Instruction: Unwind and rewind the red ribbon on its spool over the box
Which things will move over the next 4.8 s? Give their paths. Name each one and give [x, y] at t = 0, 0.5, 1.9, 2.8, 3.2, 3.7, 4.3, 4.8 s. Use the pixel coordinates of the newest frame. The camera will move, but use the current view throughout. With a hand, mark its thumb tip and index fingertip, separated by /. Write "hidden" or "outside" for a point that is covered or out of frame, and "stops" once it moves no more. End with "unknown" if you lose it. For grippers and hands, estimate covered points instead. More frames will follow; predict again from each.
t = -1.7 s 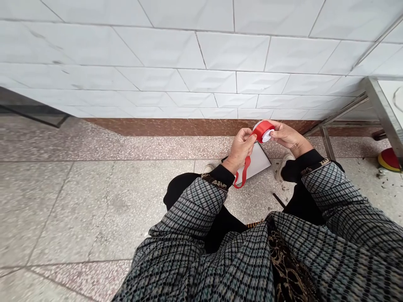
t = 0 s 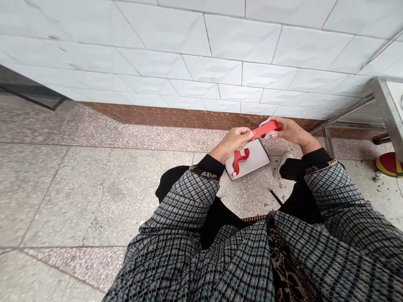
red ribbon on white spool: [269, 128] [268, 127] [268, 127] [265, 124] [260, 125] [264, 132] [264, 124] [262, 121]
left hand: [258, 132]/[249, 138] [258, 126]/[250, 134] [257, 131]/[253, 134] [262, 129]/[255, 129] [259, 130]/[255, 129] [259, 136]/[256, 133] [256, 126]/[250, 134] [258, 128]/[248, 135]
right hand: [267, 138]/[264, 123] [271, 133]/[264, 124] [266, 135]/[263, 122] [270, 127]/[264, 123] [264, 127]/[258, 124] [263, 142]/[258, 127] [267, 130]/[262, 123] [265, 125]/[262, 121]

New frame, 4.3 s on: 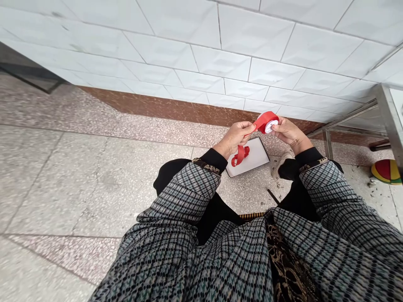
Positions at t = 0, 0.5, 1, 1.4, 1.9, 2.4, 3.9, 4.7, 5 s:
red ribbon on white spool: [268, 122] [266, 119] [260, 120] [260, 133] [267, 124] [266, 122] [262, 133] [265, 124] [265, 124]
left hand: [259, 124]/[253, 131] [261, 126]/[251, 132] [262, 124]/[254, 124] [260, 137]/[253, 134] [256, 126]/[250, 131] [260, 126]/[250, 131] [260, 137]/[256, 135] [261, 124]/[252, 126] [265, 127]/[259, 127]
right hand: [271, 128]/[265, 121] [269, 123]/[266, 119] [264, 121]/[259, 120] [262, 141]/[255, 127] [267, 130]/[262, 121] [268, 129]/[262, 119] [262, 143]/[256, 127] [269, 128]/[264, 119] [270, 127]/[263, 123]

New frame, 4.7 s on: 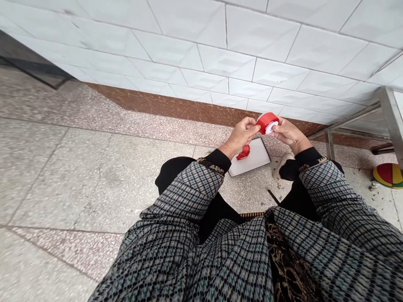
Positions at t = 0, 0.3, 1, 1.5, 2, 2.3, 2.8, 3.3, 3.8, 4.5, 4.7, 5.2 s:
red ribbon on white spool: [268, 123] [268, 124] [267, 126] [269, 123] [269, 122] [267, 123] [264, 140] [298, 155] [291, 132] [276, 98] [278, 99] [269, 103]
left hand: [264, 124]/[255, 125] [268, 126]/[262, 126] [259, 126]/[254, 127] [262, 124]/[255, 131] [267, 125]/[261, 119] [265, 127]/[261, 124] [266, 141]/[255, 139] [300, 167]/[270, 162] [294, 141]/[268, 145] [270, 94]/[257, 114] [269, 99]/[258, 116] [269, 108]/[258, 104]
right hand: [272, 127]/[267, 119] [273, 127]/[266, 123] [267, 135]/[264, 121] [272, 130]/[264, 119] [274, 127]/[266, 120] [271, 128]/[265, 122] [268, 151]/[257, 133] [299, 160]/[293, 142] [296, 141]/[278, 119] [286, 101]/[270, 92] [286, 102]/[271, 93] [278, 105]/[266, 101]

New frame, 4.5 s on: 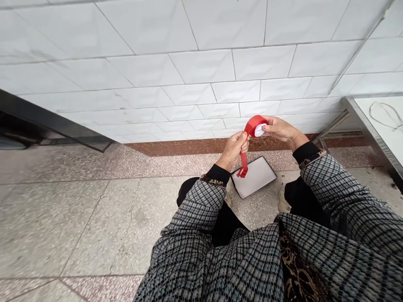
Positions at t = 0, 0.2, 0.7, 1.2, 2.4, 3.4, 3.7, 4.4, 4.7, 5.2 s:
red ribbon on white spool: [256, 127] [258, 127] [251, 132] [247, 146] [250, 136] [253, 139] [250, 137] [250, 145] [253, 138] [254, 135]
left hand: [250, 126]/[246, 141] [251, 128]/[247, 142] [250, 136]/[245, 133] [249, 149]/[243, 149] [250, 142]/[246, 136] [245, 138]/[238, 149] [246, 136]/[242, 149] [250, 143]/[244, 147] [246, 139]/[240, 142] [252, 139]/[247, 150]
right hand: [262, 128]/[252, 122] [263, 129]/[254, 122] [257, 132]/[251, 130] [250, 154]/[240, 140] [255, 135]/[249, 131] [255, 141]/[251, 136] [254, 138]/[250, 135] [252, 150]/[245, 141] [252, 145]/[250, 135] [258, 137]/[254, 133]

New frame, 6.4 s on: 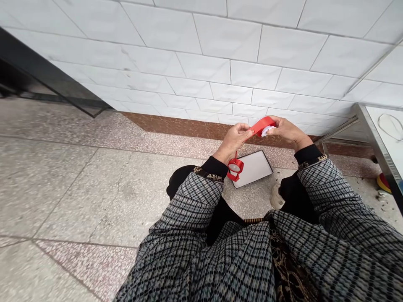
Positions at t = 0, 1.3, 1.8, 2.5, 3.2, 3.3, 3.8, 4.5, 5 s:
red ribbon on white spool: [266, 127] [260, 127] [258, 126] [254, 117] [242, 113] [236, 116] [237, 124] [253, 134] [248, 143]
left hand: [260, 129]/[251, 132] [257, 125]/[250, 125] [259, 125]/[254, 125] [255, 116]/[252, 116] [241, 112]/[241, 118] [237, 114]/[237, 118] [238, 120]/[237, 124] [256, 133]/[251, 136] [250, 143]/[245, 145]
right hand: [263, 135]/[261, 124] [262, 127]/[257, 121] [260, 125]/[255, 124] [257, 136]/[259, 139] [245, 152]/[247, 149] [247, 148]/[249, 143] [239, 153]/[243, 151] [249, 152]/[247, 155] [253, 156]/[248, 157]

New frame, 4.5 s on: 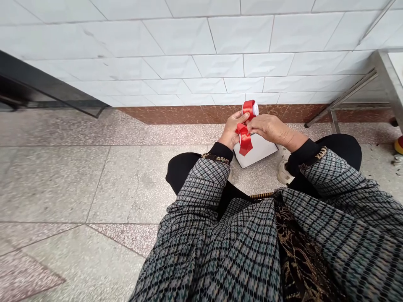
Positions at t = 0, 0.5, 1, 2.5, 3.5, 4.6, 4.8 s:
red ribbon on white spool: [250, 110] [247, 121] [245, 126] [254, 101] [277, 92] [264, 88] [263, 89]
left hand: [253, 109]/[248, 113] [249, 121]/[244, 124] [246, 126]/[242, 132] [251, 106]/[250, 107] [259, 94]/[248, 104] [259, 89]/[250, 93] [259, 86]/[252, 88]
right hand: [248, 131]/[247, 135] [254, 134]/[249, 137] [258, 142]/[260, 143] [262, 101]/[254, 101] [273, 101]/[269, 87] [266, 91]/[262, 84] [267, 89]/[262, 87]

